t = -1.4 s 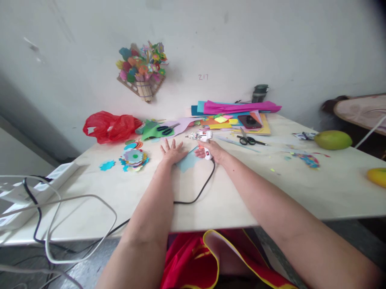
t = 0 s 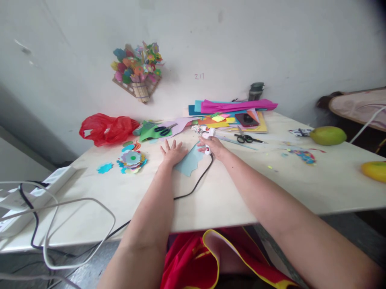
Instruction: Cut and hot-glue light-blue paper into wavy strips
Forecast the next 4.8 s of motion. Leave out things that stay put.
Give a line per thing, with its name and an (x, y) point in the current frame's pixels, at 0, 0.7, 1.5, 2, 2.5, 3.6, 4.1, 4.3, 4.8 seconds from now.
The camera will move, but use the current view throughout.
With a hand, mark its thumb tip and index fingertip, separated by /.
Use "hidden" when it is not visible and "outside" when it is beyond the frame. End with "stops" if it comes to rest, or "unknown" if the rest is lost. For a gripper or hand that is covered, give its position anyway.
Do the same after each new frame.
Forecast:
left hand: (187, 150)/(181, 143) (186, 149)/(183, 142) (186, 147)/(184, 141) (190, 148)/(186, 143) (191, 147)/(191, 142) (190, 149)/(195, 144) (193, 146)/(195, 141) (195, 149)/(199, 143) (196, 148)/(198, 141)

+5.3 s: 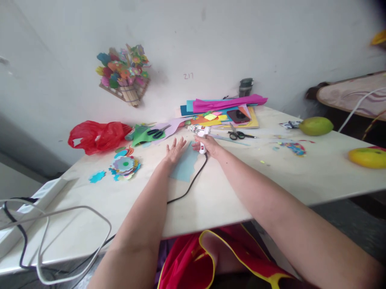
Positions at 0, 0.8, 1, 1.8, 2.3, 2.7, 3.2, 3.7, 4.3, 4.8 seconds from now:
left hand: (184, 147)/(186, 138) (186, 144)/(188, 138) (189, 146)/(192, 140) (188, 143)/(188, 138) (191, 147)/(191, 141) (191, 146)/(192, 142) (189, 151)/(190, 145) (184, 146)/(183, 138) (185, 148)/(190, 142) (186, 146)/(187, 139)

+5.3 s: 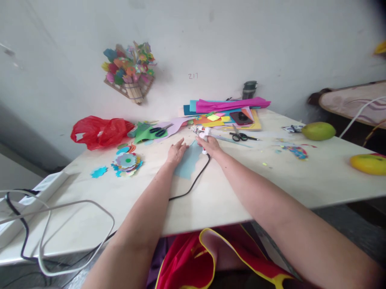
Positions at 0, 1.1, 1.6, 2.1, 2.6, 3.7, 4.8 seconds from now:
left hand: (185, 143)/(183, 138) (195, 150)/(193, 146) (194, 151)/(194, 142) (197, 151)/(194, 140) (199, 150)/(195, 138) (188, 148)/(181, 141) (188, 147)/(179, 142)

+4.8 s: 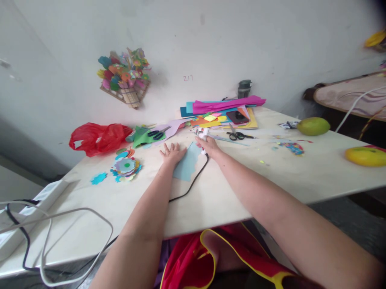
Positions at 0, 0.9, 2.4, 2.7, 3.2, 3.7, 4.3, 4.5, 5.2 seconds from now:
light-blue paper strip: (187, 164) (187, 163) hidden (187, 165) (187, 164) (187, 164) (185, 155) stops
white hot glue gun: (203, 133) (203, 133) (203, 134) (202, 133) (203, 134) (201, 133) (198, 134) (196, 136) (192, 138)
right hand: (195, 137)/(196, 140) (196, 138)/(196, 140) (195, 137)/(196, 140) (195, 138)/(197, 140) (195, 137)/(196, 140) (194, 137)/(196, 139) (192, 139)/(193, 140) (189, 141)/(191, 142) (187, 144)/(187, 146)

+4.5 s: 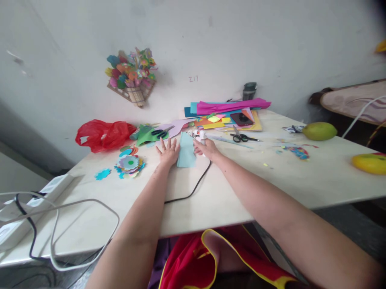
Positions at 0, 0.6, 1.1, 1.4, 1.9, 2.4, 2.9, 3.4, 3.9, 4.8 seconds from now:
light-blue paper strip: (186, 152) (186, 154) (185, 154) (186, 153) (185, 153) (185, 152) (186, 154) (187, 153) (188, 152) (156, 134)
white hot glue gun: (200, 136) (193, 139) (193, 138) (193, 138) (194, 138) (192, 138) (191, 139) (193, 137) (193, 137) (183, 141)
left hand: (179, 146)/(176, 139) (181, 163)/(174, 146) (179, 158)/(173, 146) (181, 167)/(175, 148) (181, 168)/(176, 150) (181, 161)/(173, 147) (182, 159)/(173, 147) (178, 152)/(173, 154) (179, 153)/(176, 148) (153, 140)/(153, 139)

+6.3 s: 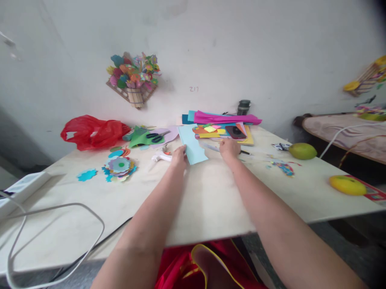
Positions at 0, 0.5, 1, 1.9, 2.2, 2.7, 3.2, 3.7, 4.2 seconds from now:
light-blue paper strip: (192, 145) (176, 151) (185, 144) (189, 145) (178, 139) (171, 139) (172, 140) (174, 140) (176, 139)
black-handled scissors: (231, 147) (230, 146) (222, 140) (206, 141) (207, 147) (204, 153) (207, 153) (201, 157) (199, 159)
left hand: (186, 146)/(186, 147) (173, 150)/(170, 149) (182, 146)/(180, 147) (190, 152)/(187, 154) (182, 147)/(180, 150) (175, 146)/(174, 149) (174, 147)/(173, 148) (177, 146)/(176, 148) (178, 146)/(177, 149)
right hand: (222, 142)/(222, 143) (232, 149)/(234, 146) (219, 147)/(221, 140) (201, 148)/(204, 142) (201, 146)/(204, 145) (202, 152)/(203, 157) (206, 151)/(204, 157) (200, 158)/(200, 163) (198, 159)/(198, 163)

